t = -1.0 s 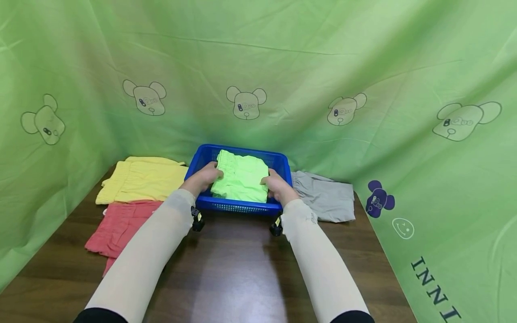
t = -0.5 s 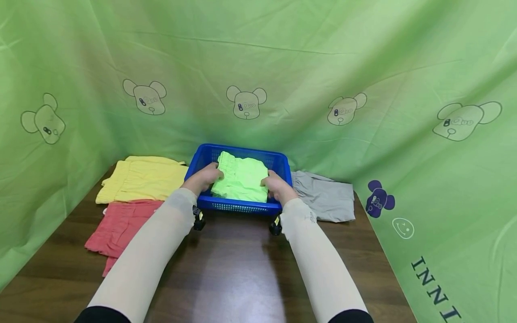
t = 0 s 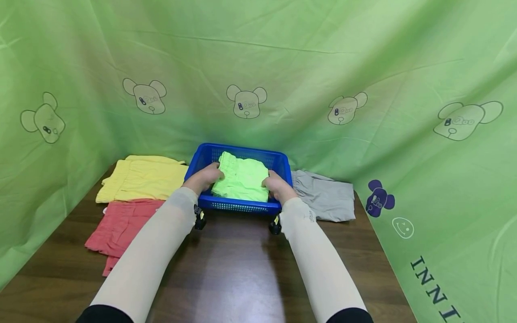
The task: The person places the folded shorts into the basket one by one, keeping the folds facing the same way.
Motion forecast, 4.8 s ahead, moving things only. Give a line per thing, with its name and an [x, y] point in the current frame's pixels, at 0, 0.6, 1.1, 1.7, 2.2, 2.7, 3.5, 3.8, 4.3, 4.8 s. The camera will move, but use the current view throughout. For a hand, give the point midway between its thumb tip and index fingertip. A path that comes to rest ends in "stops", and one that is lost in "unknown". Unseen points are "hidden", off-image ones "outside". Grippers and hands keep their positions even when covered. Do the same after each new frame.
left hand: [224, 170] [221, 172] [220, 174] [220, 179] [219, 182] [219, 180] [220, 179] [222, 178] [229, 175] [231, 181]
right hand: [272, 177] [271, 180] [271, 182] [269, 183] [269, 187] [270, 184] [268, 184] [268, 184] [266, 183] [263, 186]

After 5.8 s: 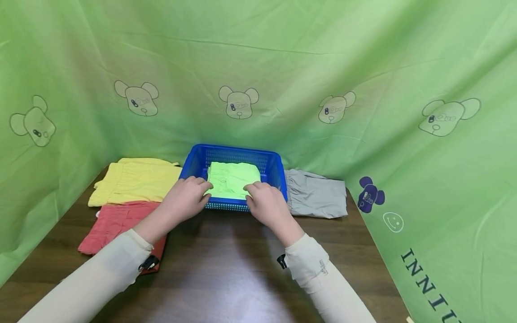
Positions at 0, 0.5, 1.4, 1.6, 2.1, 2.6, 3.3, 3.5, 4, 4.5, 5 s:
coral red folded shorts: [119, 227] [119, 227] [119, 227] [119, 227] [119, 227] [119, 227] [136, 238] [135, 238] [137, 238] [140, 239] [151, 241]
left hand: [215, 192] [209, 205] [177, 213] [160, 216] [136, 222] [127, 229] [129, 232] [129, 232] [130, 233] [133, 234] [142, 235]
right hand: [250, 193] [242, 201] [209, 222] [203, 225] [184, 232] [171, 239] [154, 244] [152, 247] [153, 251] [156, 253] [165, 254]

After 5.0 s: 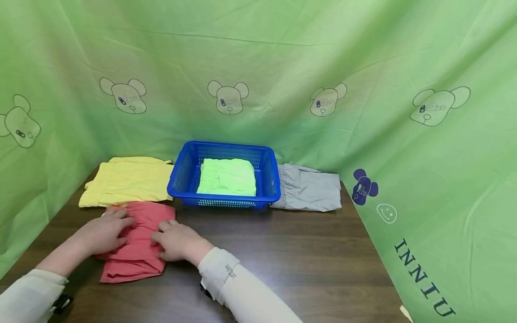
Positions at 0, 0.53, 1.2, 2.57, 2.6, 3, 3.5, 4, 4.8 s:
coral red folded shorts: [138, 240] [149, 241] [163, 241] [197, 241] [197, 241] [208, 240] [218, 241] [228, 241] [227, 241]
left hand: [134, 235] [146, 234] [160, 236] [194, 235] [195, 235] [204, 233] [215, 233] [225, 233] [208, 228]
right hand: [158, 253] [168, 254] [184, 255] [217, 256] [218, 256] [228, 254] [240, 255] [250, 254] [249, 249]

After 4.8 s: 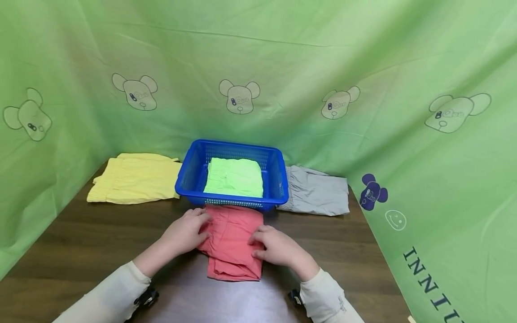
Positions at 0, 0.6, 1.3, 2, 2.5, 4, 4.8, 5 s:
left hand: [215, 228] [208, 220] [205, 221] [211, 233] [216, 233] [217, 227] [221, 223] [221, 223]
right hand: [256, 252] [262, 239] [265, 243] [261, 242] [261, 242] [260, 238] stops

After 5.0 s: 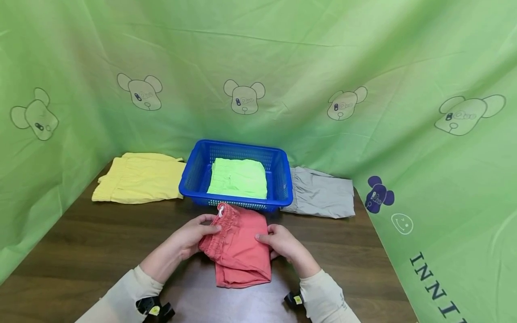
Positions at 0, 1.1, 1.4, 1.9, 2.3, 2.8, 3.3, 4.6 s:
coral red folded shorts: [239, 246] [241, 247] [239, 246] [241, 244] [242, 243] [242, 241] [241, 237] [241, 207]
left hand: [224, 225] [227, 230] [225, 228] [223, 224] [221, 222] [219, 219] [217, 214] [219, 185]
right hand: [263, 239] [265, 237] [264, 238] [266, 232] [268, 228] [268, 227] [270, 224] [272, 198]

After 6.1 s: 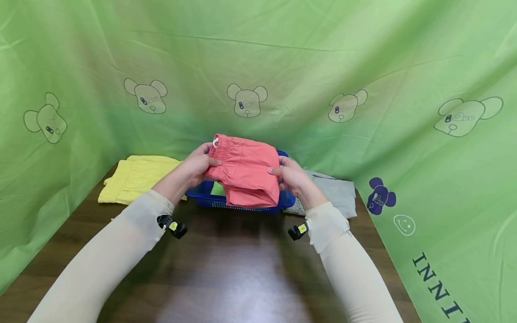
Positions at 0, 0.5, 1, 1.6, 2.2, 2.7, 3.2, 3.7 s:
left hand: [224, 153] [224, 148] [225, 147] [224, 152] [223, 160] [225, 166] [227, 170] [226, 174]
right hand: [273, 165] [272, 160] [269, 158] [267, 164] [264, 172] [267, 174] [266, 178] [268, 185]

